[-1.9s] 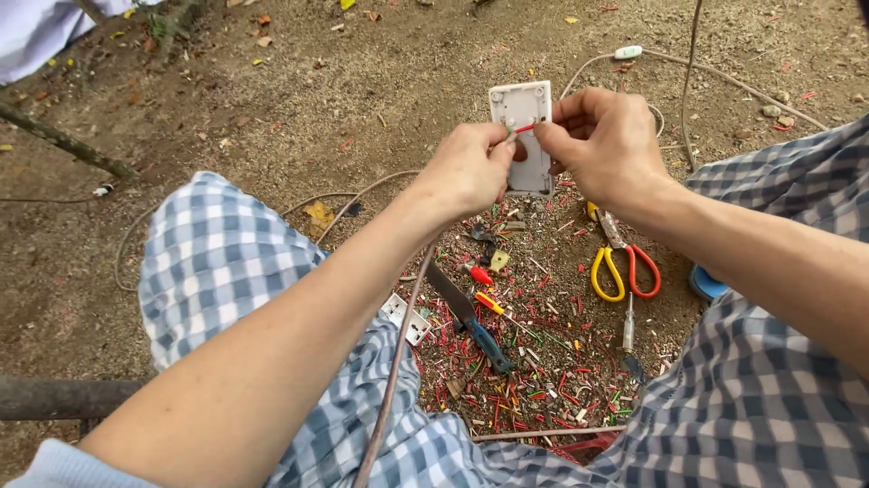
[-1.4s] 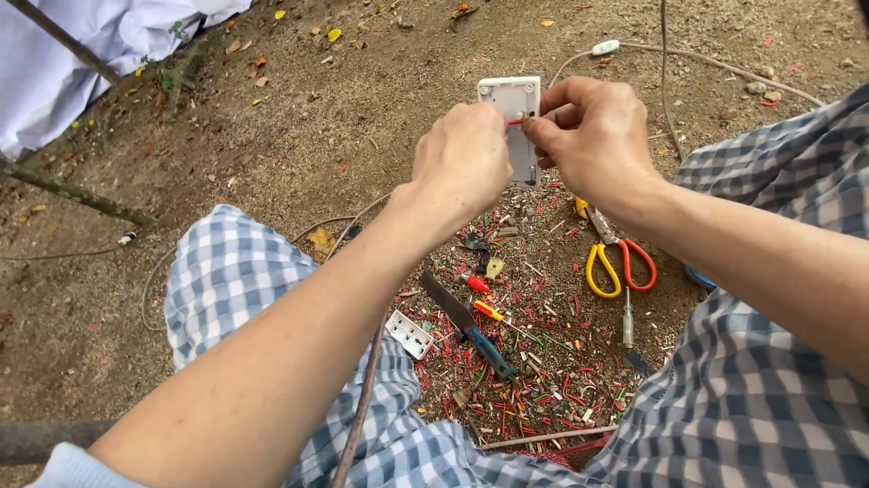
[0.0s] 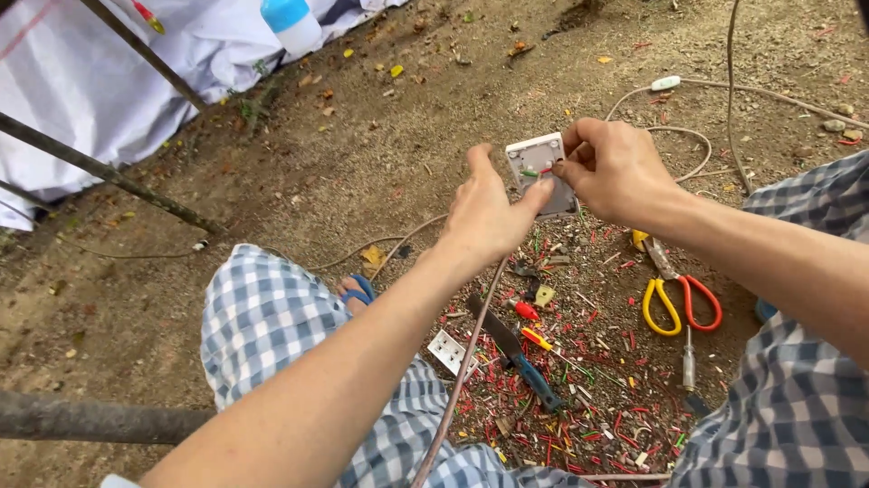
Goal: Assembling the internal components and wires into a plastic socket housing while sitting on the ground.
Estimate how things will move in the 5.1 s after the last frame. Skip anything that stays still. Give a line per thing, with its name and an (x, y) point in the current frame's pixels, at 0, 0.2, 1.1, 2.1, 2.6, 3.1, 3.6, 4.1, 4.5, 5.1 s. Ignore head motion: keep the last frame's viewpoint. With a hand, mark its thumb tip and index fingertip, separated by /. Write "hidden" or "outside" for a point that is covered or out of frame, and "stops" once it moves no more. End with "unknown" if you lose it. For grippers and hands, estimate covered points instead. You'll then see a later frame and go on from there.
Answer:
white plastic socket base with metal contacts: (542, 174) (541, 203) (520, 209) (536, 162) (537, 149) (520, 151) (520, 155) (525, 157) (522, 162) (521, 164)
pinkish-brown electrical cable: (471, 346) (495, 339) (510, 342) (542, 334) (540, 324) (534, 318) (540, 323) (538, 323) stops
left hand: (544, 184)/(489, 156) (552, 149)/(511, 178) (519, 193)/(521, 203) (520, 152)/(527, 167) (515, 148)/(525, 155) (507, 141)/(511, 145) (510, 143)/(518, 145) (514, 147)/(527, 132) (519, 149)/(522, 129) (524, 147)/(525, 130)
right hand: (568, 171)/(567, 160) (549, 191)/(552, 181) (540, 207)/(541, 198) (548, 160)/(545, 150) (544, 152)/(547, 134) (543, 177)/(531, 141) (547, 168)/(539, 148) (550, 165)/(536, 146) (551, 166)/(540, 156) (551, 161)/(546, 157)

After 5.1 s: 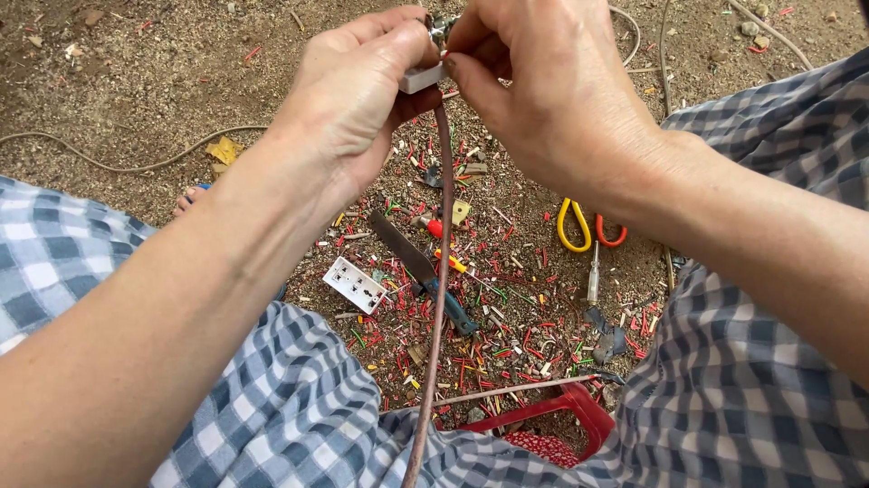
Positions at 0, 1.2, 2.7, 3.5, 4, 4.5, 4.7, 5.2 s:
white plastic socket base with metal contacts: (430, 70) (434, 33) (449, 81) (459, 64) (466, 56) stops
pinkish-brown electrical cable: (443, 291) (443, 294) (428, 305) (415, 285) (403, 284) (395, 285) (393, 290) (390, 295)
left hand: (435, 44)/(438, 18) (447, 60)/(451, 21) (440, 118)/(446, 31) (440, 67)/(447, 4) (438, 52)/(457, 31) (444, 49)/(457, 35) (439, 54)/(455, 40) (444, 60)/(449, 35)
right hand: (471, 68)/(464, 60) (481, 60)/(466, 52) (463, 66)/(463, 50) (474, 48)/(475, 52) (471, 41)/(461, 24) (473, 36)/(468, 26) (463, 39)/(446, 28) (475, 50)/(461, 26)

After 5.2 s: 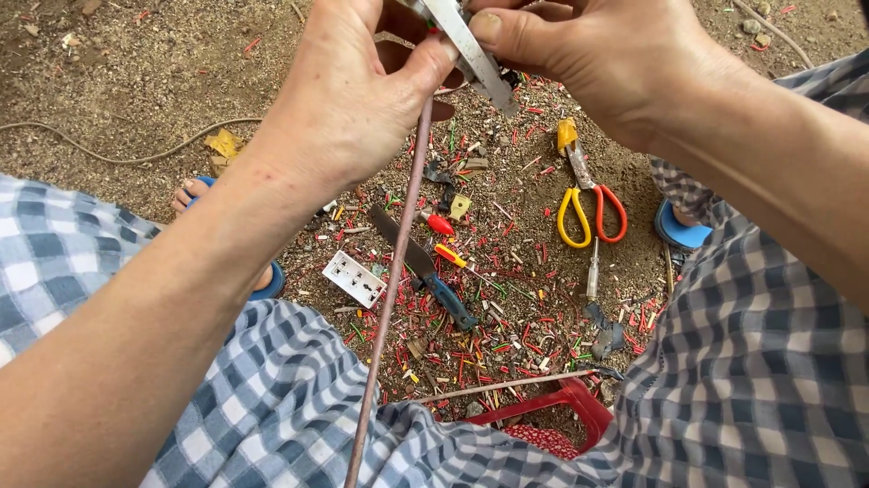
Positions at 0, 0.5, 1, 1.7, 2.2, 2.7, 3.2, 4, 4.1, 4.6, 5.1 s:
white plastic socket base with metal contacts: (466, 41) (462, 54) (445, 57) (445, 58) (459, 36) (449, 32) (445, 40) (412, 27) (435, 29) (425, 24) (423, 42)
pinkish-brown electrical cable: (392, 287) (380, 277) (388, 279) (401, 283) (400, 277) (406, 277) (408, 281) (500, 269) (536, 268) (571, 271) (585, 276)
left hand: (449, 46)/(454, 20) (442, 27)/(450, 30) (421, 41)/(446, 14) (430, 66)/(447, 8) (440, 57)/(450, 3) (421, 53)/outside (416, 44)/outside (378, 21)/(384, 3) (399, 26)/(411, 16) (387, 33)/(425, 46) (406, 41)/(426, 50)
right hand: (480, 37)/(467, 12) (463, 32)/(471, 14) (489, 33)/(446, 26) (512, 45)/(445, 40) outside/(536, 8) (500, 3)/(482, 41) (479, 16)/(465, 40) (447, 98)/(406, 114) (457, 76)/(436, 78) (460, 64)/(453, 44) (459, 70)/(450, 59)

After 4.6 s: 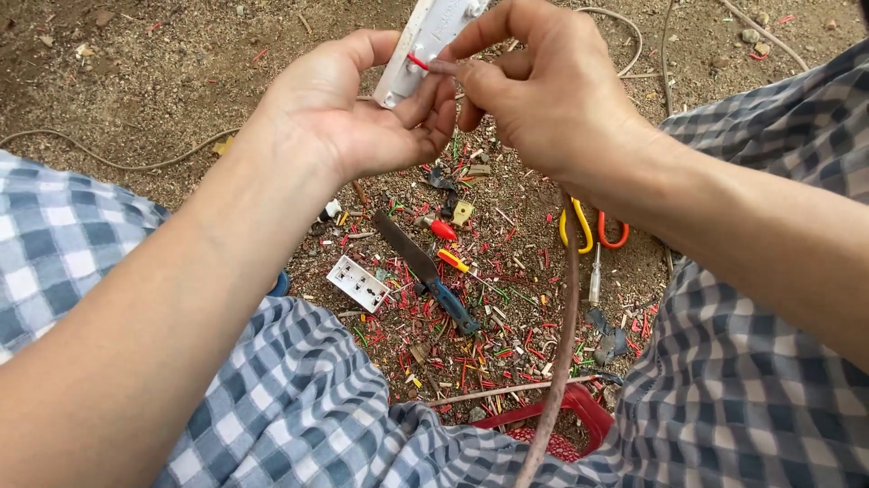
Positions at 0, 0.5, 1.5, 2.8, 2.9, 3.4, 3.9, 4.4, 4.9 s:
white plastic socket base with metal contacts: (429, 38) (427, 56) (442, 36) (458, 52) (459, 55) (465, 56) (465, 51) (461, 59) (451, 44)
pinkish-brown electrical cable: (572, 278) (586, 284) (488, 278) (494, 283) (497, 285) (478, 288) (469, 288) (456, 290) (415, 290)
left hand: (392, 48)/(428, 59) (410, 55)/(430, 63) (424, 40)/(426, 20) (443, 54)/(448, 8) (449, 55)/(460, 2) (451, 71)/(462, 13) (447, 61)/(441, 8) (442, 62)/(436, 4) (427, 73)/(439, 31)
right hand: (463, 77)/(456, 58) (462, 83)/(453, 73) (477, 30)/(483, 8) (460, 62)/(473, 41) (459, 59)/(480, 46) (475, 61)/(479, 45) (510, 27)/(505, 20) (487, 52)/(474, 40) (504, 24)/(508, 44)

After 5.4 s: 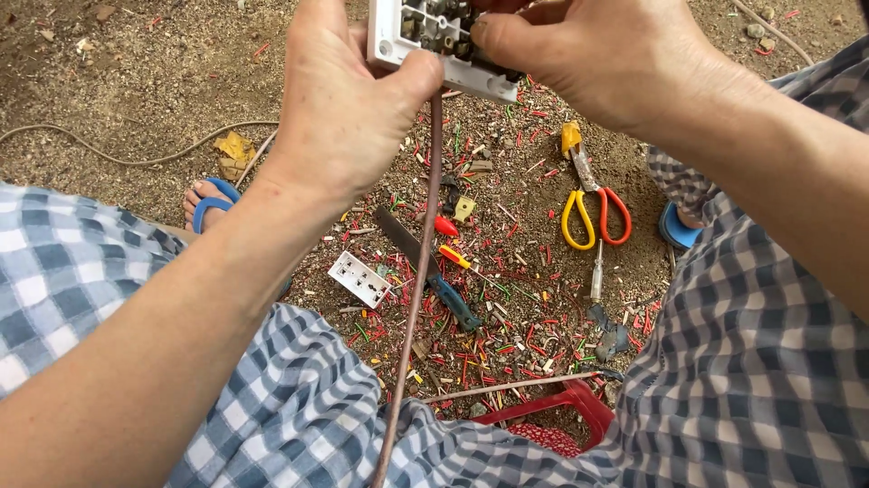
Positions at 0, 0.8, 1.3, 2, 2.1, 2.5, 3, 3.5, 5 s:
white plastic socket base with metal contacts: (445, 41) (458, 58) (462, 58) (460, 66) (459, 65) (457, 70) (454, 65) stops
pinkish-brown electrical cable: (420, 287) (420, 285) (423, 285) (409, 288) (407, 288) (412, 292) (406, 289) (406, 287) (403, 278)
left hand: (422, 68)/outside (428, 77)/(400, 8) (427, 72)/(434, 65) (430, 71)/(437, 65) (429, 71)/(436, 65) (433, 82)/(448, 73) (433, 64)/(445, 61) (435, 53)/(446, 52) (424, 47)/(433, 42)
right hand: (487, 41)/(483, 26) (485, 51)/(467, 18) (481, 65)/(470, 23) (481, 71)/(473, 31) (481, 70)/(476, 24) (477, 75)/(467, 19) (474, 73)/(466, 53) (471, 73)/(466, 53) (478, 68)/(463, 36)

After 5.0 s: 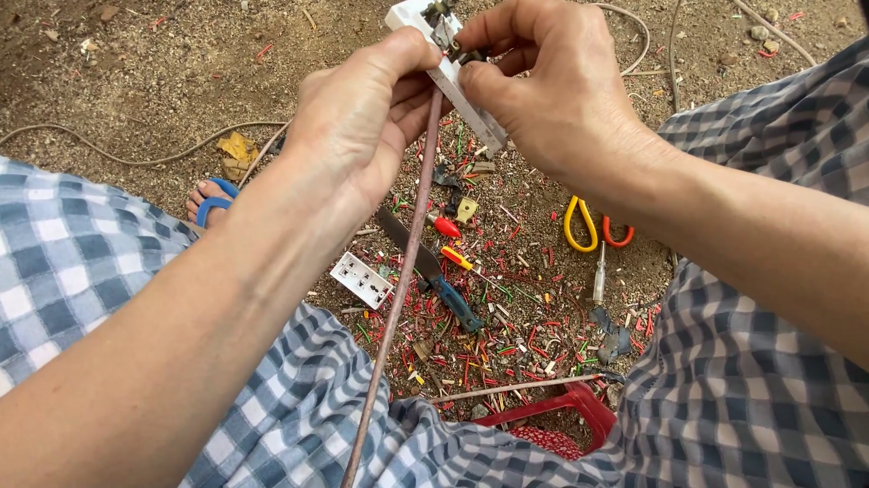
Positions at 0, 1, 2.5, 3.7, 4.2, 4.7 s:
pinkish-brown electrical cable: (403, 285) (398, 291) (397, 281) (390, 287) stops
left hand: (424, 59)/(433, 54) (424, 70)/(423, 77) (424, 47)/(420, 46) (423, 65)/(417, 68) (428, 69)/(423, 74) (432, 69)/(429, 72)

